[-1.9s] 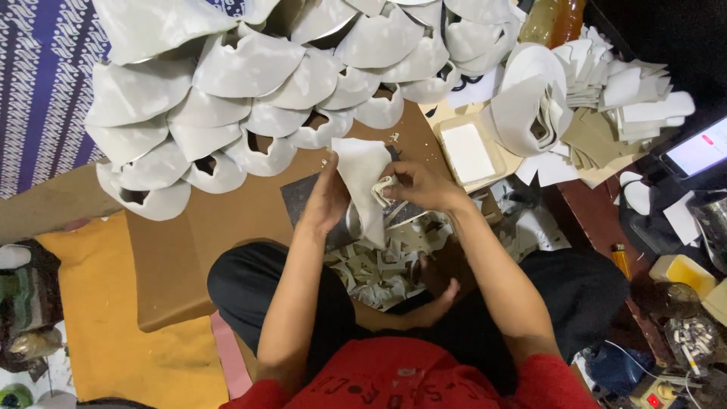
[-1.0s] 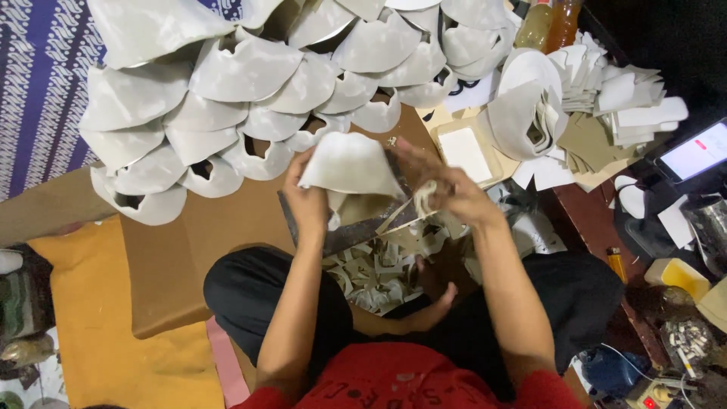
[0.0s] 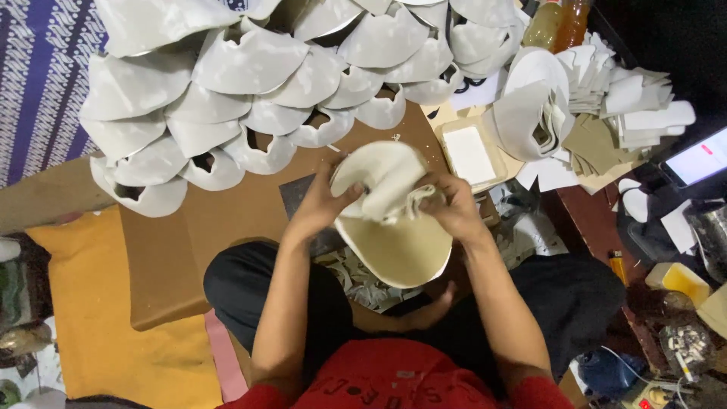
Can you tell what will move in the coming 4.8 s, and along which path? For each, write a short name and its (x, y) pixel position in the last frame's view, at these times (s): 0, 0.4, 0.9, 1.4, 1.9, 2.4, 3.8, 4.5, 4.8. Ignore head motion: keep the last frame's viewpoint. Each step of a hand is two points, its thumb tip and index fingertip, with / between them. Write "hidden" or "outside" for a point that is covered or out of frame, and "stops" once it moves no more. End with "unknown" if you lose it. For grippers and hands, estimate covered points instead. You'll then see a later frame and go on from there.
white and beige shoe upper: (390, 210) (385, 191) (394, 164) (377, 191) (381, 200) (396, 175) (163, 233) (133, 269) (123, 261)
small folded glue applicator wad: (424, 200) (453, 180) (468, 188) (456, 192) (445, 211) (428, 157) (403, 197) stops
left hand: (365, 188)/(348, 156) (322, 160)/(344, 150) (347, 159)/(360, 152) (354, 167)/(358, 163) (367, 167)/(371, 164) (367, 129)/(371, 138) (162, 269)/(168, 270) (174, 284)/(179, 274) (177, 253)/(173, 250)
right hand: (415, 204)/(410, 191) (447, 186)/(441, 181) (463, 186)/(461, 177) (460, 199)/(451, 192) (448, 210)/(443, 200) (429, 162)/(419, 151) (407, 200)/(399, 195) stops

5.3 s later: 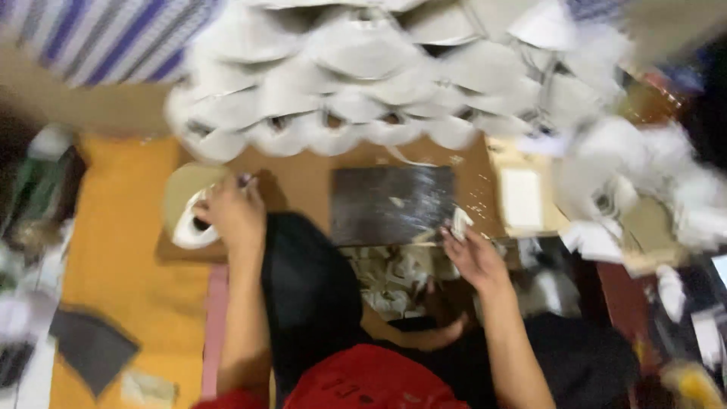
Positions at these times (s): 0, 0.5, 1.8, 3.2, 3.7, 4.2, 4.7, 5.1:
white and beige shoe upper: (600, 170) (600, 170) (610, 163) (500, 162) (394, 189) (385, 185) (391, 184) (391, 172)
small folded glue applicator wad: (461, 223) (546, 194) (623, 185) (534, 205) (437, 205) (527, 188) (516, 188) (516, 210)
left hand: (253, 183)/(241, 184) (451, 192)/(437, 204) (559, 199)/(568, 186) (508, 148)/(505, 159) (399, 184)/(402, 180) (383, 182)/(388, 176) (385, 184)/(393, 181) (379, 168)/(392, 165)
right hand: (464, 228)/(458, 226) (547, 192)/(553, 194) (630, 183)/(633, 183) (533, 208)/(537, 195) (436, 202)/(439, 197) (519, 190)/(531, 180) (512, 195)/(517, 190) (516, 210)/(522, 212)

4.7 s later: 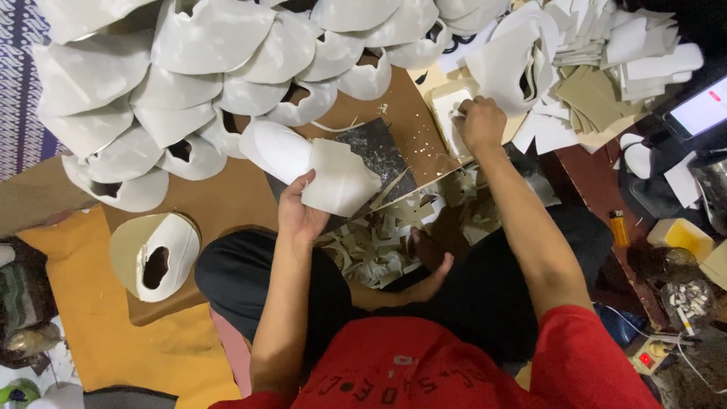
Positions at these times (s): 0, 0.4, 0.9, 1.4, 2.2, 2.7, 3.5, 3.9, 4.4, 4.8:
white and beige shoe upper: (318, 168) (311, 156) (306, 157) (324, 167) (342, 168) stops
small folded glue applicator wad: (460, 109) (463, 134) (465, 144) (465, 140) (395, 184) (390, 192) (350, 155) (351, 139) (381, 148) (387, 155)
left hand: (314, 169)/(324, 161) (297, 158)/(313, 147) (302, 156)/(305, 142) (327, 167)/(325, 164) (333, 149)/(336, 150) (342, 164)/(321, 149) (371, 194)/(346, 190) (371, 194)/(346, 190) (378, 213)/(343, 190) (378, 215)/(343, 190)
right hand: (458, 119)/(461, 111) (463, 134)/(469, 134) (463, 147)/(467, 142) (469, 141)/(474, 137) (393, 185)/(399, 183) (387, 192)/(395, 188) (349, 159)/(348, 153) (346, 145)/(344, 135) (381, 154)/(382, 151) (387, 159)/(388, 155)

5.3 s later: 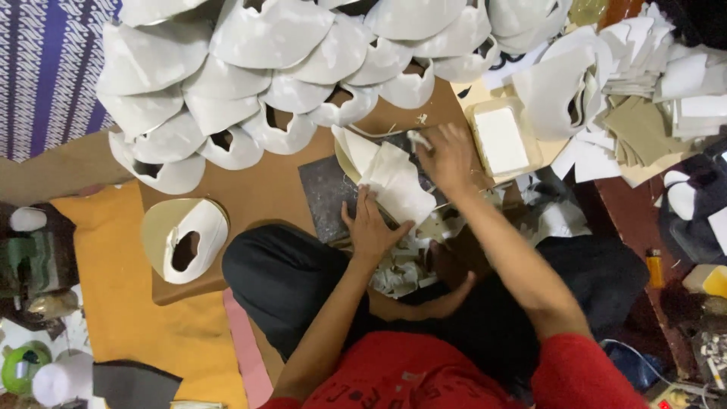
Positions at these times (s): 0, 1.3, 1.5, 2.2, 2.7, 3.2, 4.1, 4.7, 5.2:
white and beige shoe upper: (385, 177) (376, 164) (387, 174) stops
small folded glue applicator wad: (418, 139) (370, 181) (400, 146) (405, 183) (412, 158) (408, 154) (407, 170) (425, 202) (432, 191)
left hand: (411, 223)/(375, 194) (411, 221)/(383, 210) (411, 224)/(382, 208) (370, 164)/(338, 157) (369, 174)/(365, 179) (379, 163)/(392, 161) (392, 186)/(392, 164) (404, 183)/(405, 167) (412, 189)/(414, 163)
right hand: (417, 144)/(420, 136) (369, 182)/(368, 176) (397, 149)/(399, 145) (398, 184)/(404, 177) (410, 159)/(411, 149) (408, 160)/(410, 159) (407, 176)/(404, 169) (431, 207)/(425, 207) (434, 192)/(430, 186)

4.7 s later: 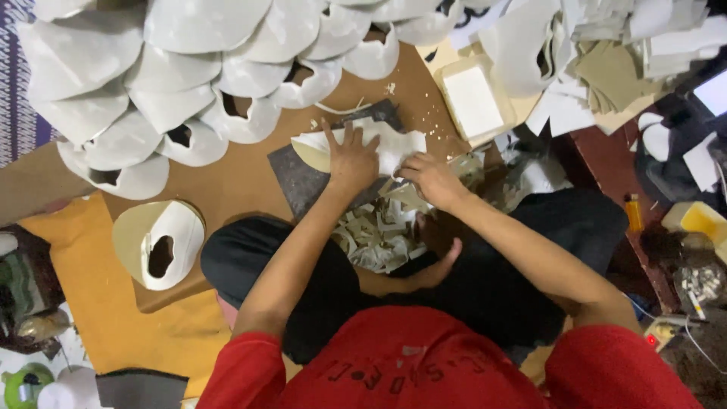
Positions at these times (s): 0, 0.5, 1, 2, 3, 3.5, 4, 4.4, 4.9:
white and beige shoe upper: (366, 148) (360, 146) (364, 154) (336, 158) stops
small folded glue applicator wad: (401, 174) (406, 162) (418, 140) (384, 137) (367, 145) (378, 132) (392, 148) (390, 161) (385, 127)
left hand: (377, 157)/(376, 140) (386, 162)/(385, 134) (363, 132)/(346, 124) (373, 170)/(374, 155) (355, 170)/(357, 140) (353, 175)/(374, 148) (376, 168)/(376, 153) (378, 169)/(373, 147) (382, 171)/(374, 144)
right hand: (408, 178)/(401, 179) (409, 162)/(404, 156) (413, 140)/(422, 130) (388, 141)/(384, 140) (377, 153)/(370, 152) (379, 129)/(375, 124) (395, 149)/(389, 148) (396, 164)/(387, 163) (394, 127)/(386, 122)

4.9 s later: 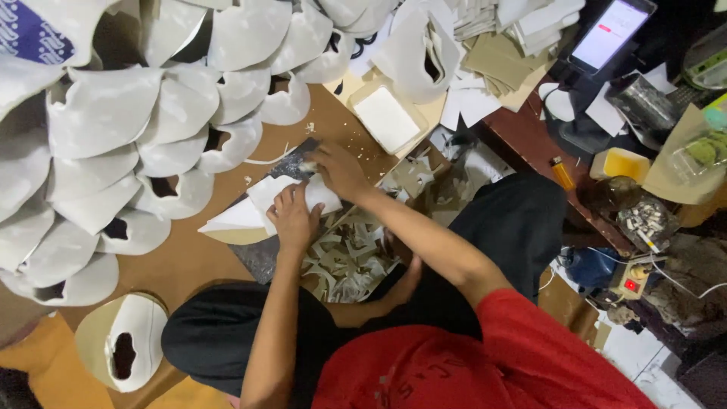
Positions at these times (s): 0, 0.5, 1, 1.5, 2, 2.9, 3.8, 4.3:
white and beige shoe upper: (271, 208) (270, 208) (270, 207) (268, 206) (263, 206) (263, 210) (315, 211) (310, 194)
small folded glue applicator wad: (309, 166) (320, 181) (319, 180) (333, 201) (318, 192) (345, 167) (333, 144) (382, 116)
left hand: (320, 206)/(305, 184) (319, 207)/(308, 185) (320, 205)/(306, 188) (319, 205)/(308, 188) (318, 210)/(302, 193) (308, 199)/(311, 197) (283, 195)/(271, 209) (300, 191)/(284, 193)
right hand: (317, 164)/(309, 162) (326, 183)/(321, 183) (327, 177)/(320, 182) (334, 194)/(329, 196) (319, 197)/(316, 199) (347, 176)/(347, 168) (338, 150)/(334, 137) (385, 121)/(386, 115)

